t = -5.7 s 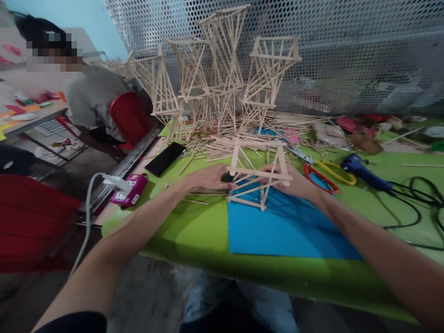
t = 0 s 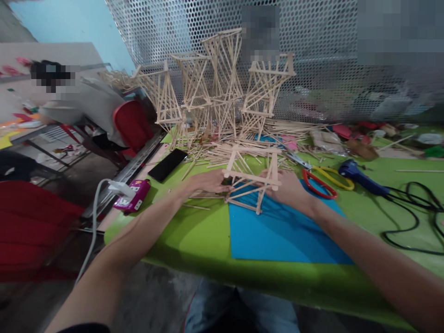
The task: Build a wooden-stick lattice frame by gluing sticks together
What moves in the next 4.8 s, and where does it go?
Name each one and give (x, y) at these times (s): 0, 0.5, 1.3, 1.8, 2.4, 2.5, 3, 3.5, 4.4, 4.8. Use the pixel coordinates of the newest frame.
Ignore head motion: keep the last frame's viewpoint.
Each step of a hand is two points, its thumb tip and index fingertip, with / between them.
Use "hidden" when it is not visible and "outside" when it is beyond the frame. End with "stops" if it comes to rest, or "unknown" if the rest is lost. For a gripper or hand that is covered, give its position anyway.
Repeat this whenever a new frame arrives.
small wooden-stick lattice frame: (250, 179) (251, 178) (254, 178) (261, 164) (272, 143) (264, 136) (255, 135) (242, 127) (244, 134) (242, 136)
left hand: (234, 189)/(226, 189) (233, 188)/(227, 186) (237, 189)/(234, 188) (243, 169)/(245, 164) (246, 165)/(243, 169) (242, 161)/(240, 166) (242, 160)/(238, 164) (231, 154)/(229, 157) (230, 154)/(229, 152) (229, 154)/(230, 151)

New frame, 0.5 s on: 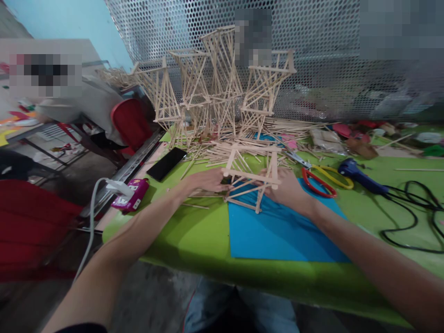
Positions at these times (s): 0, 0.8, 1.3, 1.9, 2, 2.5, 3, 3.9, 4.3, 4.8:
small wooden-stick lattice frame: (250, 177) (253, 176) (260, 163) (272, 141) (264, 135) (255, 133) (241, 126) (244, 132) stops
left hand: (232, 187)/(226, 185) (236, 188)/(233, 187) (243, 168)/(244, 163) (245, 164)/(243, 167) (241, 160)/(240, 164) (241, 159)/(238, 163) (231, 152)/(228, 156) (229, 153)/(228, 151) stops

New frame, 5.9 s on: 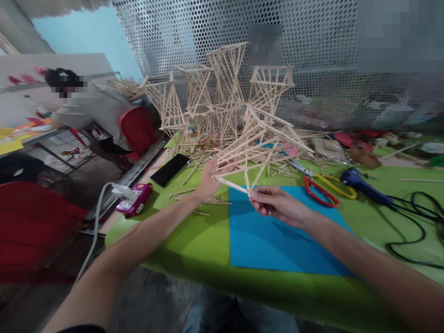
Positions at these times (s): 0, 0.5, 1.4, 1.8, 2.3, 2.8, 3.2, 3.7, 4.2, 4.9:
small wooden-stick lattice frame: (257, 150) (241, 131) (278, 166) (290, 173) (289, 175) (293, 168) (248, 146) (261, 153) (254, 157) (250, 162)
left hand: (236, 166)/(235, 159) (233, 160)/(230, 163) (252, 184)/(249, 179) (255, 192)/(248, 186) (254, 190)/(249, 188) (254, 187)/(249, 182) (238, 167)/(236, 166) (238, 167)/(234, 168) (226, 154)/(230, 155) (235, 171)/(234, 172)
right hand: (249, 195)/(253, 203) (261, 181)/(258, 181) unknown

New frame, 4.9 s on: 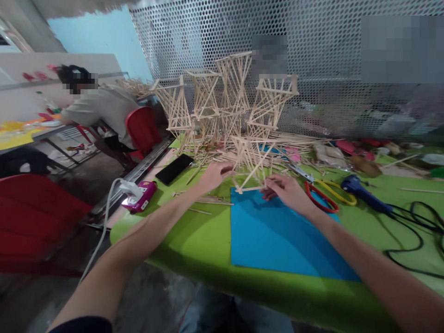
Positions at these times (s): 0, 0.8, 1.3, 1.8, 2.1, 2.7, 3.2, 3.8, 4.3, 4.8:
small wooden-stick lattice frame: (253, 165) (255, 170) (264, 169) (266, 168) (266, 168) (266, 168) (265, 167) (266, 170) stops
thin wooden stick: (212, 203) (212, 203) (212, 203) (211, 202) (228, 198) (250, 180) (259, 178) (260, 180) (271, 188) (269, 189)
left hand: (238, 173)/(237, 174) (243, 180)/(238, 180) (221, 185)/(219, 182) (216, 204)/(216, 204) (229, 200)/(229, 201) (250, 181)/(248, 180) (248, 186)/(248, 185) (245, 184)/(248, 185) (241, 181)/(244, 181) (226, 172)/(225, 172)
right hand: (264, 180)/(265, 182) (271, 177)/(270, 174) (277, 171)/(274, 171) (296, 169)/(294, 169) (267, 195)/(262, 193) (267, 185)/(262, 187) (265, 179)/(270, 191) (265, 182)/(263, 187) (267, 181)/(266, 185) (273, 180)/(272, 187)

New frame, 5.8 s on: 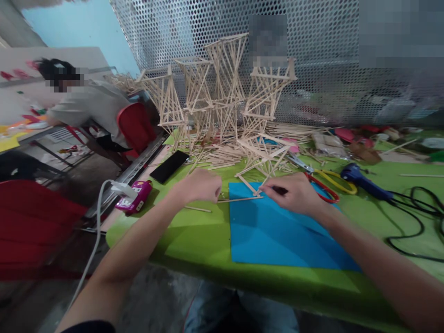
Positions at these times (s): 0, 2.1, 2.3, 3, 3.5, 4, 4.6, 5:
thin wooden stick: hidden (270, 173) (269, 172) (274, 171) (266, 171) (261, 169) stops
right hand: (262, 189)/(265, 194) (286, 155)/(288, 150) (287, 155)/(288, 151) (290, 152)/(286, 147) (274, 171)/(272, 169) (276, 161)/(271, 165) (274, 168)/(269, 174) (278, 166)/(271, 173)

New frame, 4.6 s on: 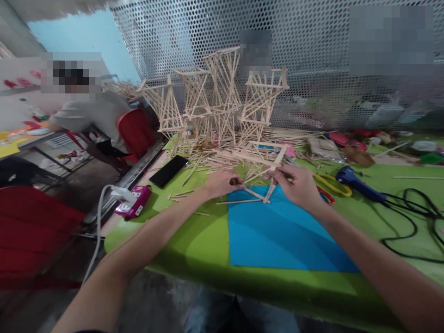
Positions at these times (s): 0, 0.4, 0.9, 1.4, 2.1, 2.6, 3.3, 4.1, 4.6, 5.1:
small wooden-stick lattice frame: (262, 170) (263, 171) (262, 169) (263, 169) (262, 170) (262, 170) (262, 170) (261, 170) (261, 170) (247, 162)
thin wooden stick: (258, 175) (259, 176) (259, 175) (259, 175) (260, 174) (260, 174) (260, 174) (260, 174) (263, 183) (271, 188)
left hand: (246, 186)/(241, 185) (246, 187)/(242, 186) (247, 188)/(241, 186) (247, 188)/(241, 186) (246, 189)/(241, 186) (246, 188)/(241, 187) (246, 188)/(241, 187) (246, 188)/(241, 187) (246, 188)/(240, 186) (228, 177)/(223, 175)
right hand: (271, 172)/(266, 178) (273, 170)/(268, 177) (274, 167)/(269, 176) (274, 167)/(269, 178) (277, 163)/(277, 175) (279, 161)/(278, 171) (279, 163)/(281, 176) (280, 163)/(277, 176) (269, 173)/(272, 179) (267, 176)/(273, 184)

